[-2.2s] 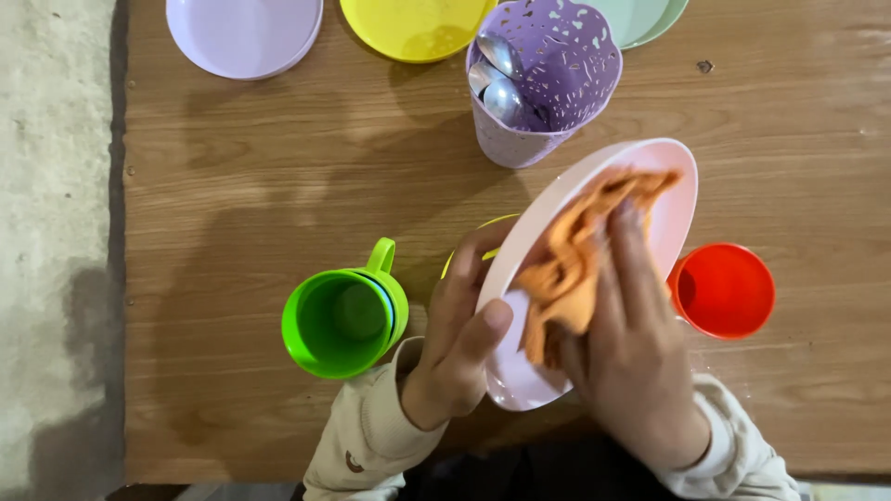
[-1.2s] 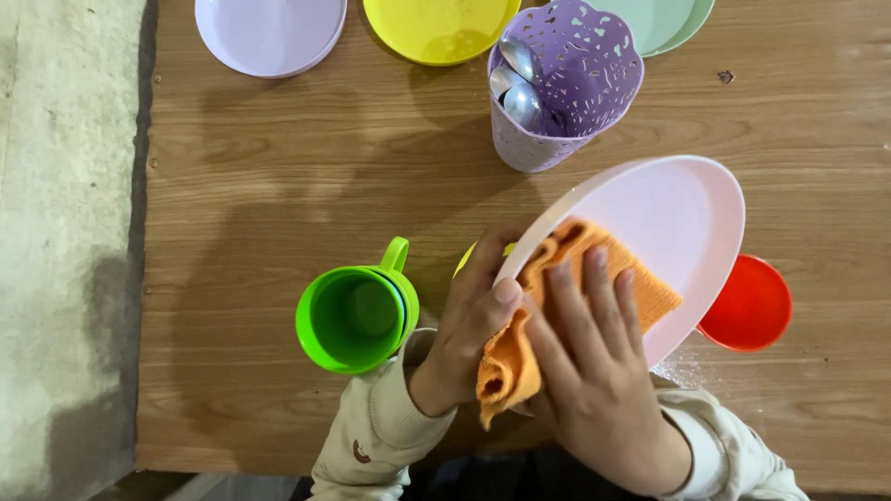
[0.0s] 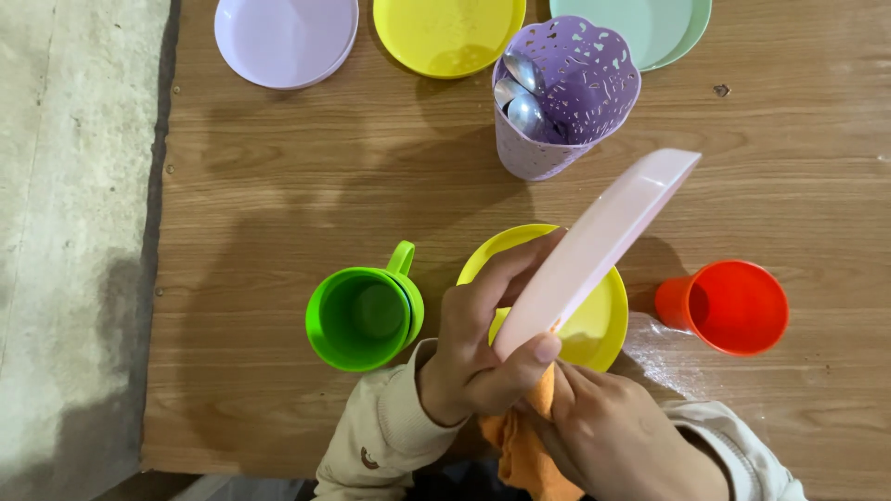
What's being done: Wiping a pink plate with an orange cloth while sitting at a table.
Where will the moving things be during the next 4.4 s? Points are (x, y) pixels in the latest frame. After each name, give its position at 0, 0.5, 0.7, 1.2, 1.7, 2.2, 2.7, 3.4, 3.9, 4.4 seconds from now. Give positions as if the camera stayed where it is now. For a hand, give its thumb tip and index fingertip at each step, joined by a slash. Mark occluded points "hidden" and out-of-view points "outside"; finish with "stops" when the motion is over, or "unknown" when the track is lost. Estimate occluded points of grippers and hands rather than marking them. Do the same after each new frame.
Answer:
pink plate: (596, 255) (603, 285) (610, 329) (564, 307) (544, 306) (566, 329) (580, 346) (585, 385) (566, 386) (590, 286)
orange cloth: (529, 438) (766, 347) (811, 300) (630, 286) (607, 319) (585, 286) (584, 305) (543, 266) (600, 268) (742, 225)
left hand: (548, 348)/(552, 239) (589, 373)/(588, 254) (553, 383)/(617, 310) (588, 376)/(616, 350) (587, 363)/(608, 354) (597, 386)/(622, 378) (605, 403)/(633, 395) (595, 456)/(613, 453) (539, 489)/(542, 493) (458, 290)/(480, 260)
right hand: (531, 408)/(527, 372) (733, 343)/(717, 358) (681, 268)/(663, 258) (638, 316)/(630, 287) (647, 384)/(589, 292) (608, 298)/(564, 262) (604, 308)/(535, 269) (541, 247)/(536, 264) (593, 246)/(561, 221) (757, 206)/(728, 195)

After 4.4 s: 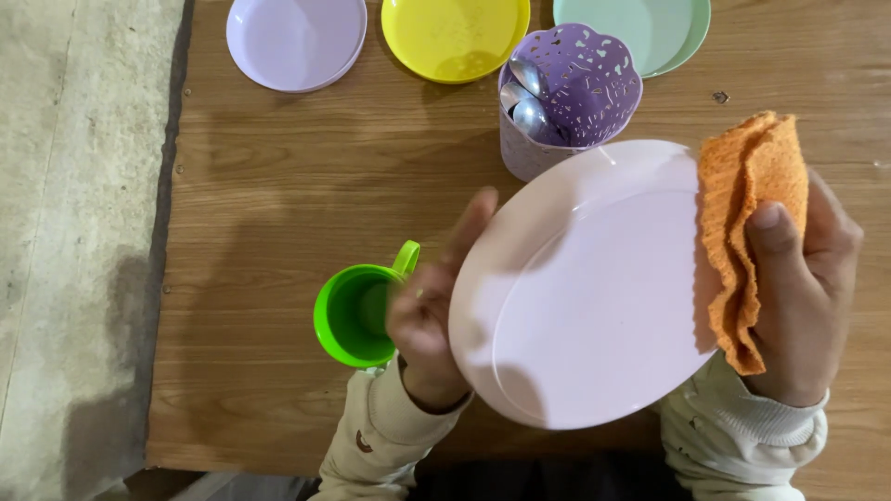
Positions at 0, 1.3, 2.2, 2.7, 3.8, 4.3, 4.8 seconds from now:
pink plate: (596, 284) (602, 320) (588, 306) (584, 301) (561, 297) (585, 324) (540, 290)
orange cloth: (745, 223) (686, 223) (637, 254) (605, 274) (609, 282) (588, 300) (631, 276)
left hand: (466, 286)/(488, 257) (549, 396)/(593, 322) (524, 363)/(570, 301) (506, 322)/(550, 269) (461, 298)/(509, 269) (520, 314)/(576, 298) (416, 308)/(478, 248)
right hand: (759, 203)/(731, 194) (705, 261)/(703, 173) (606, 297)/(680, 194) (564, 343)/(613, 240) (567, 340)/(644, 232) (545, 367)/(592, 269) (623, 297)/(703, 209)

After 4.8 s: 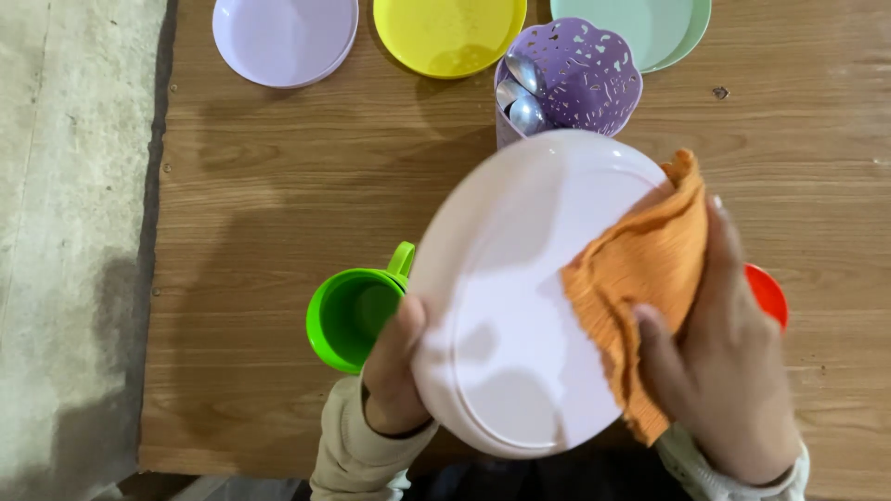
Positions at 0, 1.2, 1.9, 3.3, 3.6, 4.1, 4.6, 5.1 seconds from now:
pink plate: (546, 292) (513, 240) (568, 263) (599, 342) (606, 346) (606, 339) (626, 320) (607, 330)
orange cloth: (640, 278) (587, 326) (575, 322) (647, 260) (576, 334) (635, 271) (571, 346) (630, 280)
left hand: (416, 313)/(481, 247) (375, 322)/(424, 251) (451, 299)/(518, 274) (554, 332)/(595, 323) (531, 299)/(589, 315) (559, 371)/(598, 333) (500, 299)/(573, 284) (532, 370)/(598, 331)
right hand: (633, 301)/(718, 209) (560, 386)/(628, 276) (540, 389)/(575, 285) (635, 279)/(670, 188) (554, 396)/(558, 306) (605, 333)/(635, 216) (553, 407)/(545, 323) (578, 349)/(627, 242)

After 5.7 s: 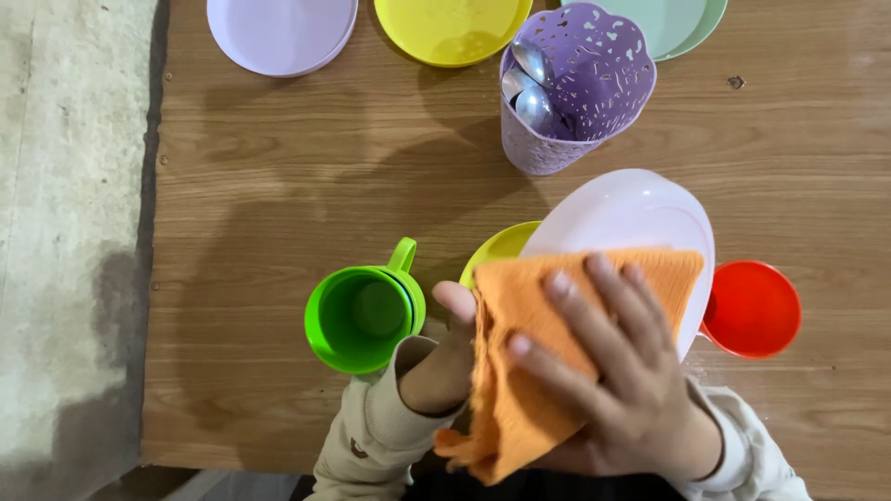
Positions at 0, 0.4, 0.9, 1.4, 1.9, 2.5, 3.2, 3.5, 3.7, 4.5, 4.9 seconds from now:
pink plate: (607, 295) (607, 299) (572, 279) (591, 278) (594, 316) (550, 265) (565, 235) (618, 293) (609, 309) (621, 313) (646, 303)
orange cloth: (557, 348) (591, 296) (631, 254) (563, 321) (665, 245) (644, 255) (541, 379) (630, 290) (709, 231) (645, 289) (800, 214)
left hand: (439, 306)/(582, 302) (538, 333)/(566, 310) (497, 326)/(536, 279) (511, 301)/(553, 279) (534, 339)/(568, 332) (433, 317)/(465, 259) (463, 325)/(472, 287) (533, 312)/(569, 292) (547, 334)/(585, 309) (582, 484)/(572, 384) (605, 428)/(589, 415)
right hand: (529, 405)/(521, 328) (539, 343)/(590, 262) (597, 294)/(682, 183) (526, 366)/(557, 289) (656, 258)/(711, 173) (641, 253)/(720, 181) (523, 407)/(568, 335) (601, 307)/(687, 241) (688, 238)/(800, 167) (626, 369)/(652, 258) (762, 242)/(842, 186)

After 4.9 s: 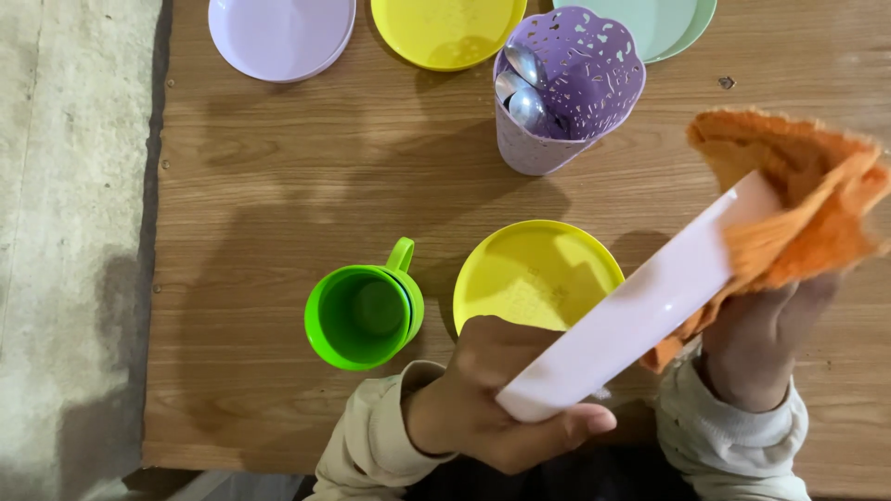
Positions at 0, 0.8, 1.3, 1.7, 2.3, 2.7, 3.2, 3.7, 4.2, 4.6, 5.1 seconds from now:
pink plate: (638, 298) (670, 250) (646, 214) (593, 242) (600, 294) (605, 297) (587, 261) (593, 266) (598, 277) (576, 262) (597, 283)
orange cloth: (787, 209) (834, 213) (855, 214) (809, 199) (572, 304) (601, 248) (567, 272) (575, 283) (608, 226) (568, 309) (592, 244)
left hand: (599, 421)/(583, 409) (622, 397)/(650, 380) (534, 295)/(574, 262) (386, 285)/(453, 229) (494, 315)/(533, 231) (508, 316)/(548, 227) (503, 283)/(529, 215) (490, 289)/(524, 224) (522, 319)/(555, 228) (506, 304)/(545, 217) (532, 320)/(565, 226)

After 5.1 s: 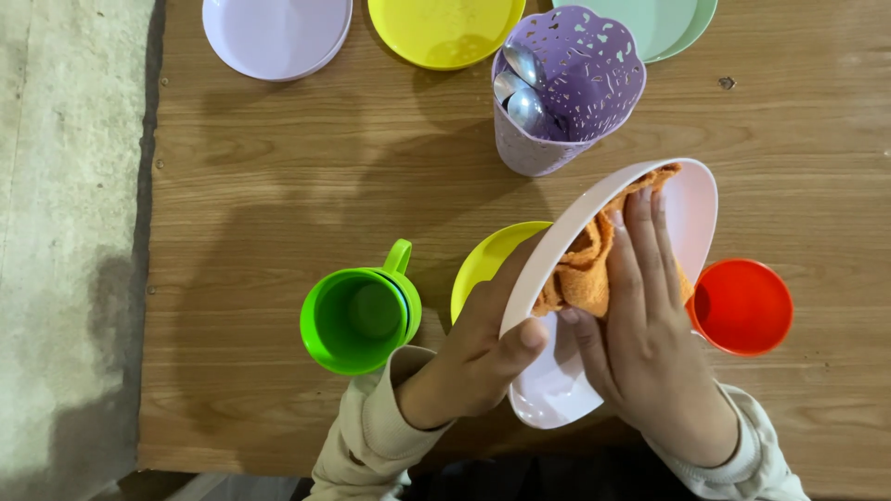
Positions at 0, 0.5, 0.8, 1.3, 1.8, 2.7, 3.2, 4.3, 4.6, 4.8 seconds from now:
pink plate: (610, 292) (618, 305) (624, 318) (621, 299) (630, 302) (618, 280) (611, 279) (584, 259) (571, 232) (584, 250)
orange cloth: (601, 250) (607, 295) (620, 264) (603, 301) (610, 300) (588, 304) (597, 274) (608, 260) (561, 307) (579, 252)
left hand: (544, 332)/(575, 233) (554, 328)/(582, 246) (577, 332)/(600, 250) (542, 316)/(574, 245) (551, 313)/(584, 238) (530, 289)/(564, 224) (531, 298)/(559, 224) (518, 338)/(535, 222) (496, 319)/(515, 211) (511, 332)/(538, 223)
right hand: (563, 309)/(611, 222) (530, 362)/(566, 280) (570, 329)/(617, 246) (539, 375)/(563, 280) (529, 369)/(577, 279) (533, 389)/(535, 295) (548, 360)/(564, 259) (583, 312)/(614, 256) (547, 374)/(561, 296) (557, 317)/(600, 232)

